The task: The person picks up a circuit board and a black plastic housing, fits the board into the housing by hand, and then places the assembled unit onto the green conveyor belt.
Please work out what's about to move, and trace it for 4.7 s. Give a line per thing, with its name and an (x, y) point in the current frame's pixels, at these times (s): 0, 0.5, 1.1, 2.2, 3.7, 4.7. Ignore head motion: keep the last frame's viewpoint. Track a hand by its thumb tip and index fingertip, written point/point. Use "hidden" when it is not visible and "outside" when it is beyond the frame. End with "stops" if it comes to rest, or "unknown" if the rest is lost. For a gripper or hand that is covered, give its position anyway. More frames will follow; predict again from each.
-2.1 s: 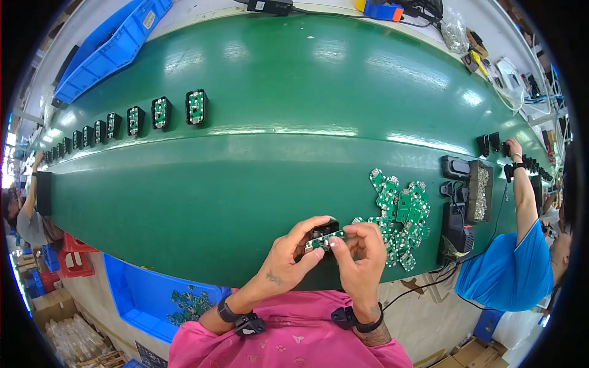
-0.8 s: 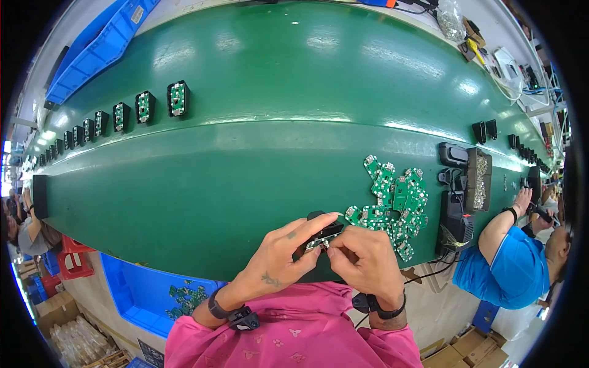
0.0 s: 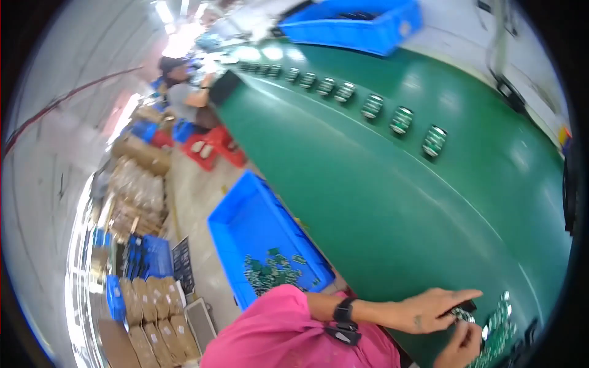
black plastic housing: (463, 308) (460, 300) (466, 306) (460, 300) (460, 294) (463, 305)
green circuit board: (463, 316) (458, 305) (461, 315) (460, 301) (461, 294) (463, 304)
left hand: (450, 317)/(478, 293) (449, 313)/(475, 288) (451, 311)/(476, 296) (448, 297)/(459, 286) (451, 282)/(461, 273) (451, 295)/(467, 288)
right hand: (464, 321)/(461, 324) (461, 314)/(459, 317) (463, 317)/(458, 320) (452, 307)/(469, 289) (439, 309)/(478, 289) (435, 314)/(454, 289)

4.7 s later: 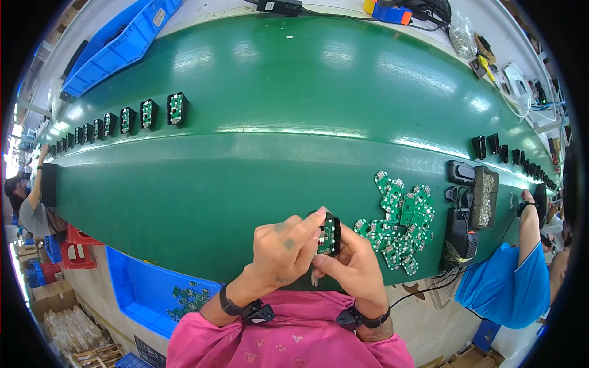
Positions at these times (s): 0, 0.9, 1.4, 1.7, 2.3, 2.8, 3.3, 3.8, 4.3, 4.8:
black plastic housing: (328, 235) (307, 226) (206, 98) (193, 103) (188, 103) stops
green circuit board: (326, 235) (307, 225) (205, 97) (192, 101) (187, 102) stops
black plastic housing: (479, 146) (479, 146) (479, 146) (479, 146) (478, 152) (337, 266) (302, 252) (306, 243) (315, 235) (317, 237)
green circuit board: hidden hidden hidden hidden hidden hidden hidden (393, 226) (361, 248) (343, 251)
left hand: (313, 230)/(323, 213) (316, 243)/(312, 194) (217, 108)/(199, 86) (199, 108)/(180, 87) (306, 241)/(302, 216) (346, 284)/(359, 251) (312, 270)/(318, 261) (321, 263)/(324, 253) (332, 254)/(327, 247) (331, 253)/(328, 246)
right hand: (315, 255)/(317, 217) (305, 249)/(328, 200) (310, 252)/(324, 218) (385, 234)/(383, 220) (472, 142)/(477, 129) (338, 287)/(348, 256) (366, 251)/(366, 237) (390, 231)/(396, 223) (363, 253)/(357, 220) (339, 262)/(345, 228)

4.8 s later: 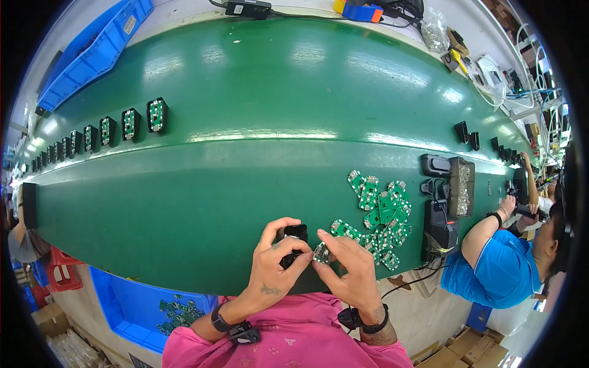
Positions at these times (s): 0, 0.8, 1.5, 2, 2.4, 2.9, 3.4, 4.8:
black plastic housing: (293, 243) (295, 246) (311, 249) (314, 248) (307, 241) (315, 241) (316, 241) (285, 232)
green circuit board: (321, 253) (315, 252) (314, 257) (311, 255) (314, 251) (319, 254) (323, 252) (277, 242)
left hand: (310, 256)/(305, 250) (305, 261)/(307, 239) (312, 269)/(316, 230) (309, 265)/(317, 231) (304, 261)/(311, 224) (309, 265)/(323, 233) (310, 261)/(324, 236) (280, 240)/(279, 217)
right hand: (319, 264)/(321, 231) (315, 269)/(319, 241) (319, 269)/(323, 248) (321, 261)/(318, 254) (325, 260)/(328, 258) (326, 264)/(328, 265) (324, 260)/(323, 262) (292, 262)/(296, 266)

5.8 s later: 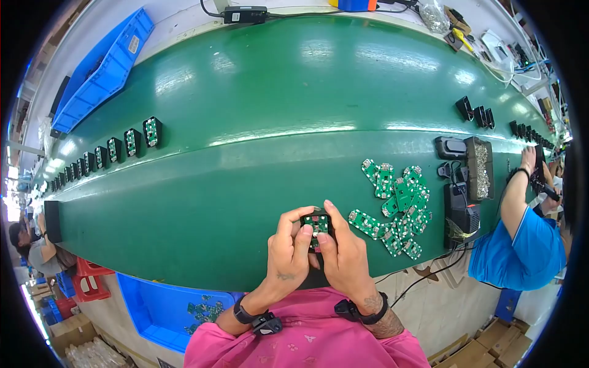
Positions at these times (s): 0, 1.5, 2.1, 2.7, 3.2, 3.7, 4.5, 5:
black plastic housing: (316, 230) (187, 124) (169, 129) stops
green circuit board: (316, 232) (187, 124) (168, 128) stops
black plastic housing: (465, 109) (465, 109) (465, 109) (462, 102) (396, 97) (277, 219) (307, 232) (313, 249)
left hand: (308, 228)/(310, 213) (182, 121)/(185, 113) (162, 127)/(159, 113) (166, 120)/(164, 109) (256, 185)/(233, 144) (287, 230)/(266, 197) (301, 236)/(304, 236) (306, 241)/(310, 231)
right hand: (322, 234)/(328, 206) (303, 252)/(303, 239) (357, 219)/(358, 211) (450, 109)/(461, 99) (391, 116)/(395, 111) (280, 232)/(284, 227) unknown

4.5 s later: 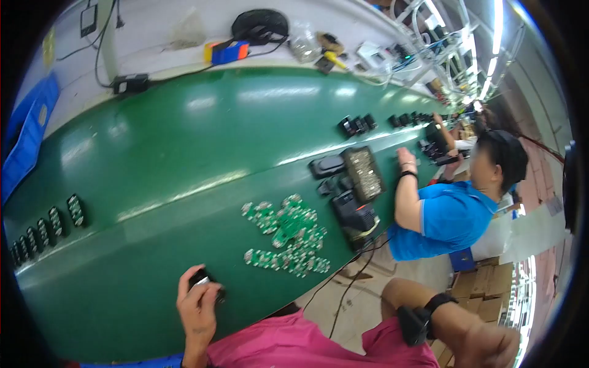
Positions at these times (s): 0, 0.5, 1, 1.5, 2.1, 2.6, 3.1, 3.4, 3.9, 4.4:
black plastic housing: (206, 283) (221, 297) (205, 290) (209, 288) (196, 282) (200, 292) (204, 286) (201, 292) (176, 283) (190, 278)
green circuit board: hidden hidden (260, 204) (240, 265) (227, 283) (225, 276) (220, 272) (221, 273) (206, 281) (219, 290)
left hand: (209, 289)/(212, 288) (215, 292)/(215, 283) (213, 288)/(216, 282) (222, 283)/(226, 275) (221, 289)/(219, 276) (232, 290)/(206, 256) (223, 277)/(212, 253) (224, 282)/(214, 255) (203, 288)/(191, 263) (218, 300)/(212, 269)
right hand: outside (259, 229)/(265, 208) (262, 202)/(263, 191) (243, 266)/(232, 252) (233, 278)/(224, 274) (235, 265)/(235, 257) (230, 272)/(226, 264) (228, 269)/(228, 263) (218, 284)/(217, 284) (233, 295)/(236, 293)

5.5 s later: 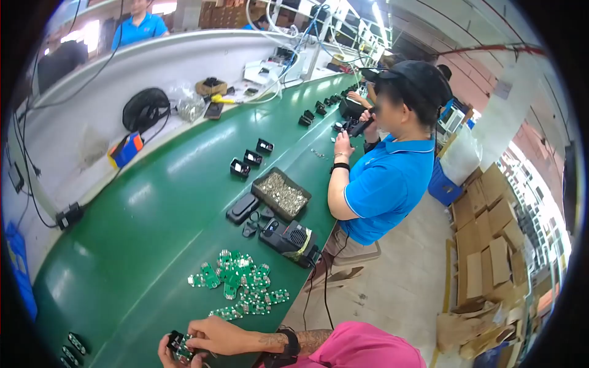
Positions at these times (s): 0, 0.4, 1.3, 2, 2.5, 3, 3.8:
black plastic housing: (178, 343) (176, 336) (187, 351) (175, 347) (174, 348) (175, 344) (88, 338)
green circuit board: (185, 347) (178, 343) (194, 356) (182, 351) (172, 344) (176, 343) (88, 338)
left hand: (196, 354)/(167, 336) (197, 349)/(168, 332) (194, 353)/(174, 340) (184, 361)/(163, 342) (176, 356)/(159, 340) (172, 352)/(162, 342) (83, 337)/(78, 330)
right hand: (190, 343)/(195, 340) (184, 348)/(193, 350) (196, 353)/(202, 353) (183, 347)/(189, 347) (178, 342)/(184, 339) (178, 346)/(166, 334) outside/(182, 357)

